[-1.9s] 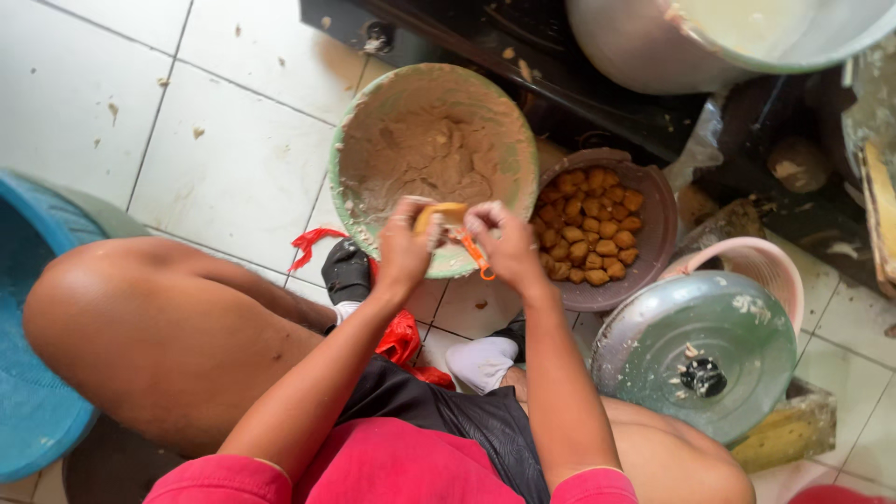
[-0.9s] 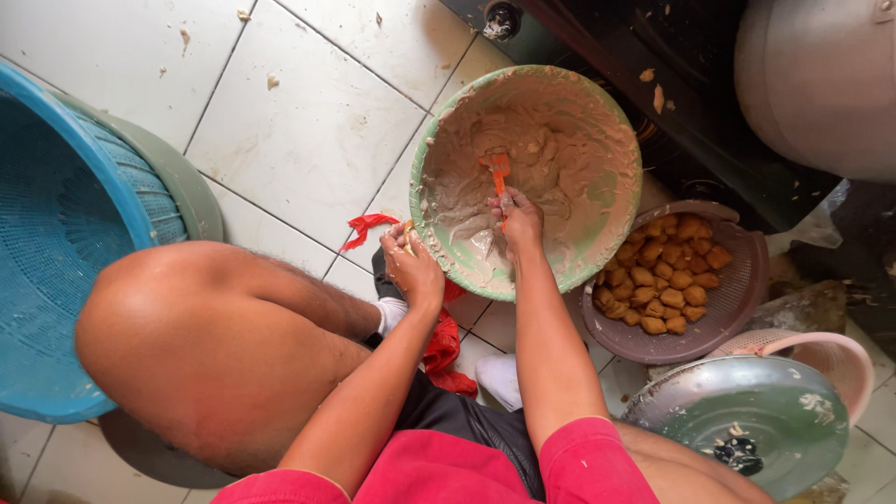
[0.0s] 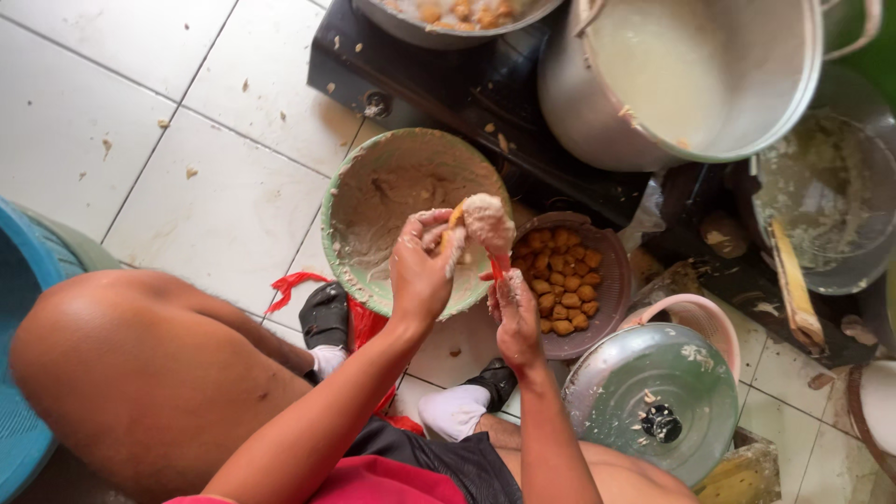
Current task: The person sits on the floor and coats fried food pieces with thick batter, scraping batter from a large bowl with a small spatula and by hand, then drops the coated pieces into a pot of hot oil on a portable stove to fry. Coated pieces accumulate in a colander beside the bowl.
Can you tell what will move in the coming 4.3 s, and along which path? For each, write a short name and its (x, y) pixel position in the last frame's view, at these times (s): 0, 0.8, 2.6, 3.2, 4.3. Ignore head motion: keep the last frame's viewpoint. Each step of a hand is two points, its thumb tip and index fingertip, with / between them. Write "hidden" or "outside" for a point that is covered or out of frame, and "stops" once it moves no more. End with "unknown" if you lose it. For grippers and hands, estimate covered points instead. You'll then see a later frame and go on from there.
orange plastic spatula: (497, 258) (540, 291) (469, 285) (467, 280) (436, 278)
fried tofu piece: (456, 220) (518, 270) hidden hidden hidden
fried tofu piece: hidden hidden hidden (571, 264) (398, 276)
left hand: (458, 233)/(448, 216) (503, 324)/(512, 230) (582, 145)/(591, 111) (442, 306)/(452, 283) (406, 274)/(399, 270)
right hand: (500, 283)/(486, 277) (538, 313)/(526, 304) (477, 294)/(476, 286) (577, 261)/(584, 260) (454, 284)/(465, 272)

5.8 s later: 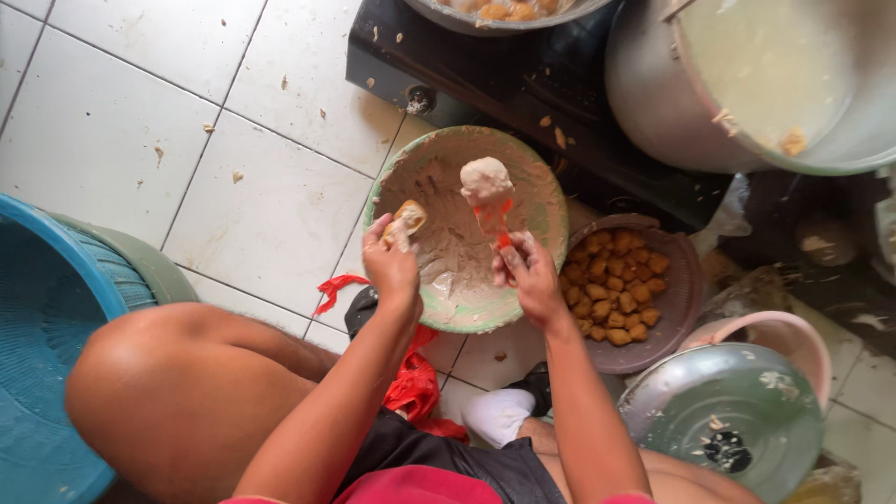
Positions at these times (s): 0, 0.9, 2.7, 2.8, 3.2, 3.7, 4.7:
orange plastic spatula: (498, 224) (584, 279) (508, 313) stops
fried tofu piece: (406, 221) (543, 259) hidden hidden hidden hidden hidden
fried tofu piece: hidden hidden hidden hidden (630, 286) (546, 290) (575, 328)
left hand: (402, 221)/(391, 212) (519, 287)/(533, 229) (691, 97)/(653, 60) (683, 112)/(695, 69) (502, 287)/(513, 251) (547, 295)/(554, 270) (486, 328)/(491, 295)
right hand: (503, 251)/(497, 250) (590, 326)/(582, 304) (567, 299)/(562, 294) (603, 299)/(604, 295) (625, 281)/(634, 279) (564, 290)/(562, 285) (574, 318)/(588, 322)

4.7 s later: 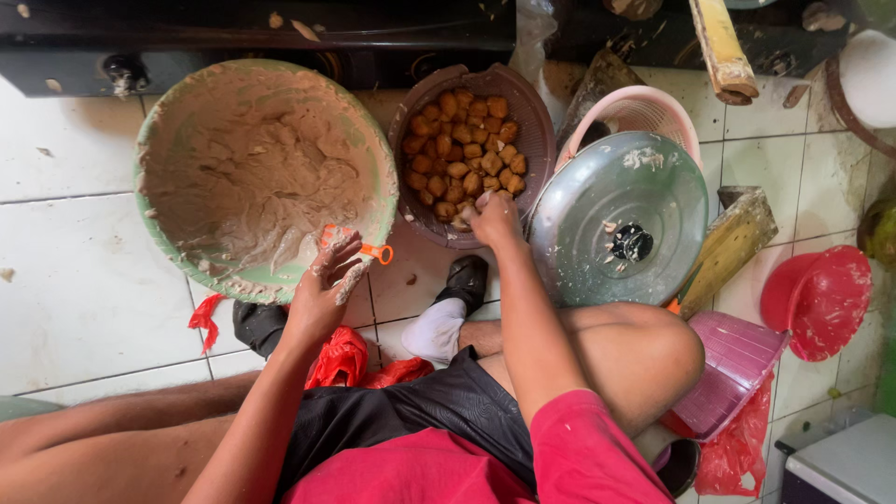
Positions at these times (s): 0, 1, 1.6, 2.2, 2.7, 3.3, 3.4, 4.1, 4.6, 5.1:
orange plastic spatula: (358, 246) (351, 236) (330, 185) (276, 176) (331, 197) (359, 211) (358, 219) (349, 233) stops
fried tofu piece: hidden (207, 279) (214, 298) (184, 286) (296, 199) (303, 216) (294, 227) (296, 127) hidden hidden
left hand: (361, 269)/(352, 235) (203, 269)/(198, 274) (204, 282)/(200, 286) (177, 276)/(185, 281) (293, 211)/(295, 178) (330, 249)/(299, 178) (334, 248)/(298, 183) (334, 143)/(298, 70) outside (318, 171)/(308, 103)
right hand: (460, 205)/(476, 201) (366, 244)/(375, 227) (340, 190)/(343, 191) (297, 187)/(294, 184) (368, 221)/(364, 206) (398, 233)/(388, 222) (401, 233)/(392, 224) (368, 255)/(371, 237) (409, 211)/(406, 189) (488, 164)/(495, 148)

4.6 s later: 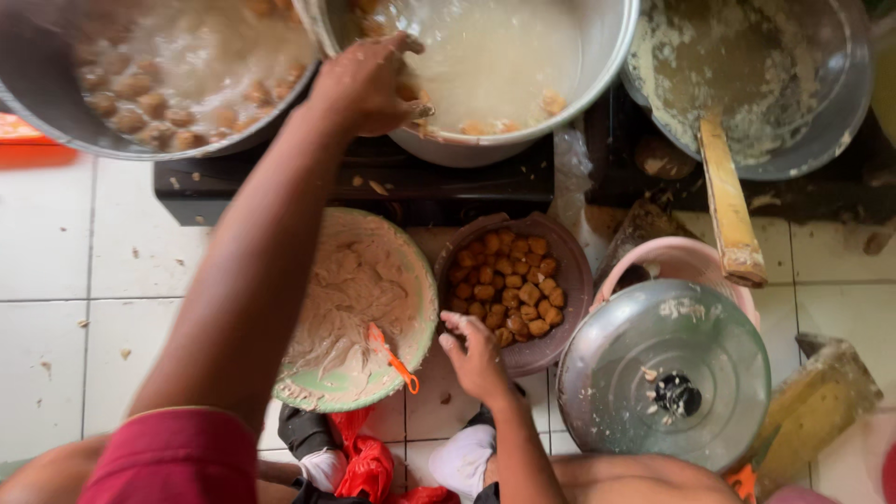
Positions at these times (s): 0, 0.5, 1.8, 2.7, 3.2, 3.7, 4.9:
orange plastic spatula: (391, 356) (391, 356) (383, 347) (375, 283) (372, 283) (394, 333) (400, 337)
fried tofu piece: hidden (531, 293) (318, 367) (276, 393) (268, 353) (355, 323) (311, 333)
left hand: (426, 109)/(416, 45) (359, 313)/(359, 262) (314, 353)/(318, 348) (275, 384)/(271, 389) (263, 347)/(263, 356) (366, 342)/(356, 317) (335, 351)/(306, 306)
right hand: (445, 335)/(446, 314) (531, 291)/(539, 277) (393, 353)/(406, 341) (379, 290)/(374, 289) (387, 297)/(383, 292) (415, 355)/(410, 348) (423, 354)/(416, 344)

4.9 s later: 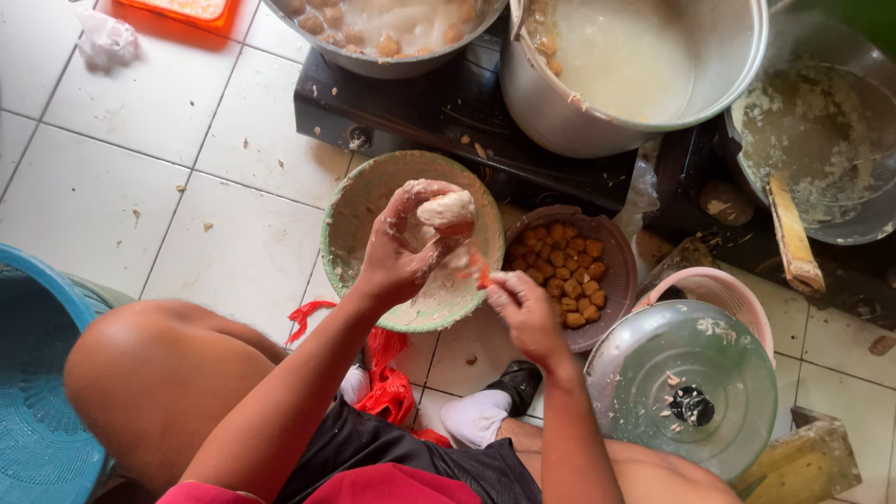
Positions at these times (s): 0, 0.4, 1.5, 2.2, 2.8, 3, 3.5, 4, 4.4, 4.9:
orange plastic spatula: (479, 270) (440, 297) (450, 302) (443, 299) (425, 273) (411, 266) (431, 255) (465, 283) (439, 278) (388, 293)
fried tofu piece: (449, 217) (501, 157) hidden hidden hidden hidden hidden hidden hidden hidden
fried tofu piece: hidden hidden (561, 281) (356, 280) (331, 297) (328, 298) (373, 253) (439, 259) (377, 229) (350, 231)
left hand: (465, 237)/(452, 195) (506, 175)/(503, 136) (431, 316)/(438, 288) (358, 268)/(355, 267) (336, 291)/(323, 295) (325, 295)/(317, 297) (372, 251)/(367, 255) (431, 269)/(437, 247) (370, 247)/(375, 218) (337, 237)/(346, 222)
right hand: (490, 293)/(482, 286) (448, 323)/(449, 310) (560, 278)/(573, 271) (439, 309)/(455, 300) (427, 280)/(419, 282) (413, 277)/(409, 276) (440, 277)/(437, 273) (465, 294)/(464, 288) (460, 299)/(457, 296) (402, 304)/(396, 302)

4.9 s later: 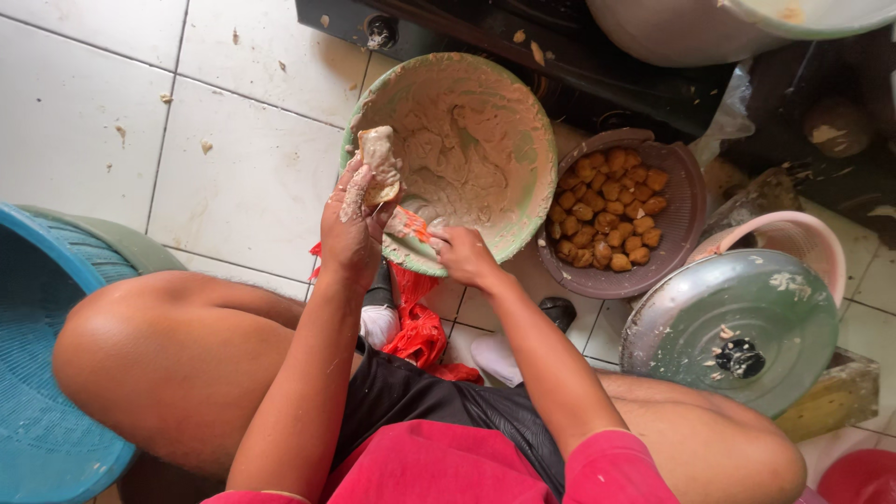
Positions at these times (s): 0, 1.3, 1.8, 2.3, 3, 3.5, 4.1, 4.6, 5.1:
orange plastic spatula: (419, 230) (535, 243) (481, 240) (490, 241) (490, 241) (490, 241) (426, 190) (400, 242) (508, 220)
fried tofu piece: (377, 165) (490, 206) (553, 85) hidden hidden hidden hidden hidden hidden
fried tofu piece: hidden hidden hidden hidden (610, 189) (455, 235) (361, 238) (363, 233) (459, 186)
left hand: (363, 174)/(371, 152) (499, 228)/(489, 179) (561, 112)/(559, 54) unknown
right hand: (433, 242)/(426, 238) (550, 260)/(533, 256) (483, 262)/(489, 245) (612, 227)/(617, 220) (611, 197)/(630, 190) (489, 238)/(495, 233) (445, 215)/(438, 199) (413, 250)/(403, 240) (519, 243)/(492, 248)

